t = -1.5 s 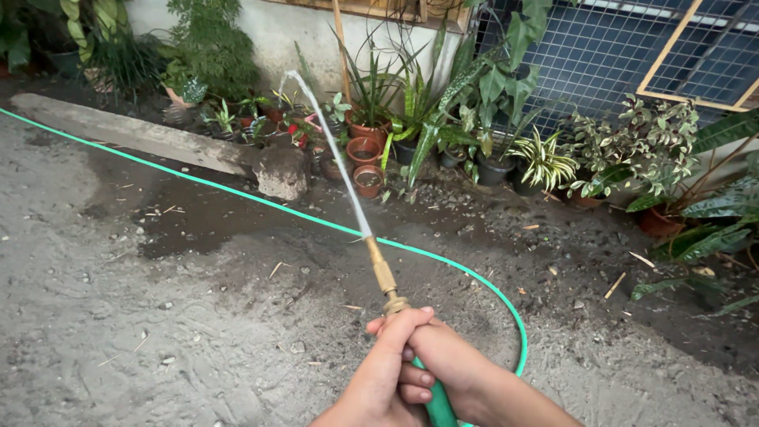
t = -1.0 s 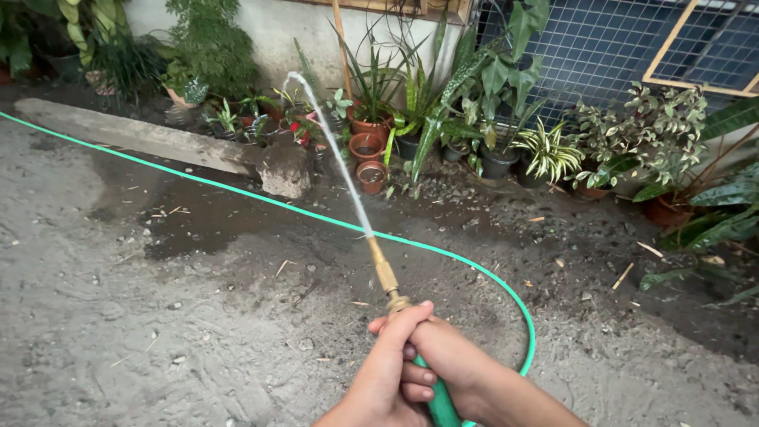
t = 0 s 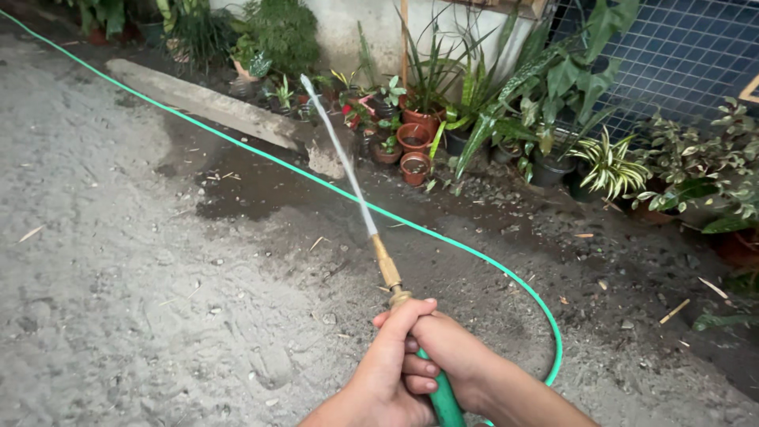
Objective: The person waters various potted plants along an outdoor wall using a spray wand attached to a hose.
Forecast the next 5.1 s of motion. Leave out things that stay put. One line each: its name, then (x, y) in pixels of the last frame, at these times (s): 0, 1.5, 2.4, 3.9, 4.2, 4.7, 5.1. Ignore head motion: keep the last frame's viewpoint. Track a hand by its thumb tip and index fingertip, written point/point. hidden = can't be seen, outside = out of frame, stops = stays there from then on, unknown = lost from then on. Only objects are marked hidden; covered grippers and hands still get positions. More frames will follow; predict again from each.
left hand: (421, 300)/(409, 343) (413, 300)/(396, 345) (413, 302)/(395, 348) (417, 302)/(397, 348) (417, 301)/(396, 349) (417, 300)/(398, 346) (413, 294)/(390, 341)

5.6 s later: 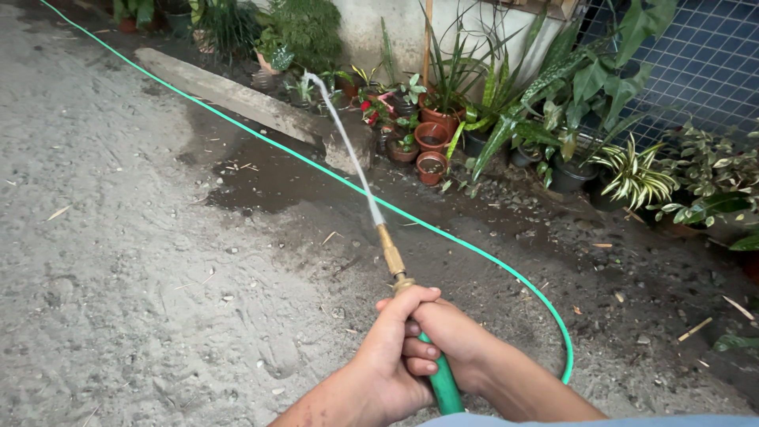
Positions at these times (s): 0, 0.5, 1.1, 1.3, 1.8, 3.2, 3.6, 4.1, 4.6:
brass spray wand on green hose: (401, 276) (401, 275) (400, 274) (400, 275) (399, 278) (398, 281) (385, 281) (396, 266) (408, 250)
left hand: (428, 288)/(402, 329) (427, 287)/(403, 329) (422, 286)/(404, 326) (424, 286)/(403, 327) (423, 290)/(405, 330) (422, 293)/(396, 337) (398, 292)/(383, 340) (396, 306)/(415, 347) (419, 292)/(445, 328)
right hand: (397, 305)/(394, 318) (398, 299)/(386, 310) (399, 305)/(383, 310) (397, 301)/(386, 312) (396, 304)/(381, 312) (387, 303)/(398, 326) (384, 306)/(365, 315) (381, 296)/(369, 299) (396, 277)/(381, 284)

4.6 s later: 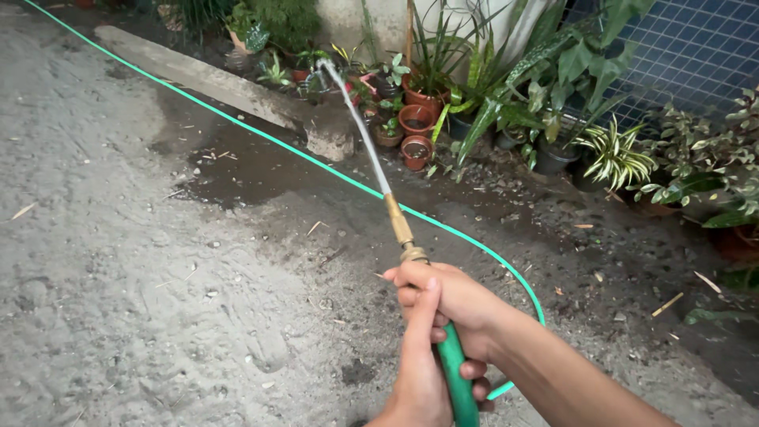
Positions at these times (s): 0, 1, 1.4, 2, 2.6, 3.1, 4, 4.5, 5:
brass spray wand on green hose: (409, 246) (402, 221) (404, 216) (389, 216) (362, 222) stops
left hand: (423, 289)/(449, 323) (423, 256)/(447, 296) (423, 250)/(450, 292) (407, 247)/(441, 290) (380, 246)/(419, 291) (376, 250)/(417, 298) (375, 250)/(422, 295) stops
right hand: (399, 275)/(382, 282) (394, 252)/(382, 254) (394, 245)/(383, 247) (381, 245)/(371, 248) (355, 249)/(348, 254) stops

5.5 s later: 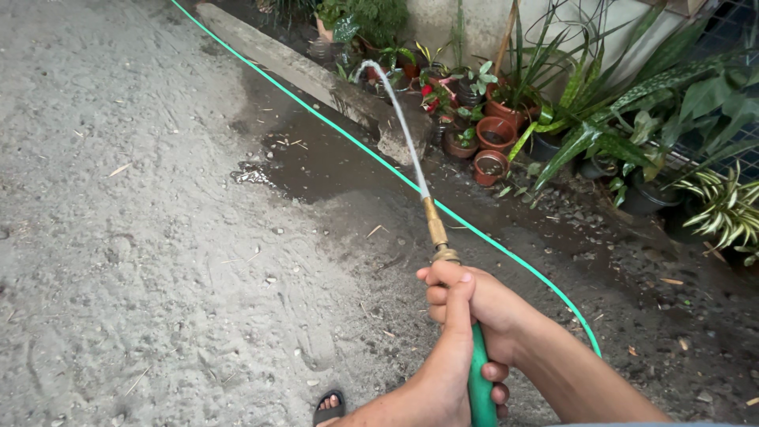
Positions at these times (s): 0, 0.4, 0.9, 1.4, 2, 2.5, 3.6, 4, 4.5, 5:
brass spray wand on green hose: (442, 247) (446, 242) (446, 241) (446, 242) (448, 241) (456, 236) stops
left hand: (458, 279)/(505, 337) (462, 278)/(507, 336) (462, 278)/(507, 331) (462, 278)/(506, 332) (464, 277)/(508, 334) (471, 277)/(508, 339) (473, 272)/(501, 341) stops
right hand: (431, 277)/(420, 277) (433, 272)/(422, 273) (433, 272)/(422, 272) (433, 272)/(422, 273) (434, 270)/(425, 271) (442, 266)/(430, 265) stops

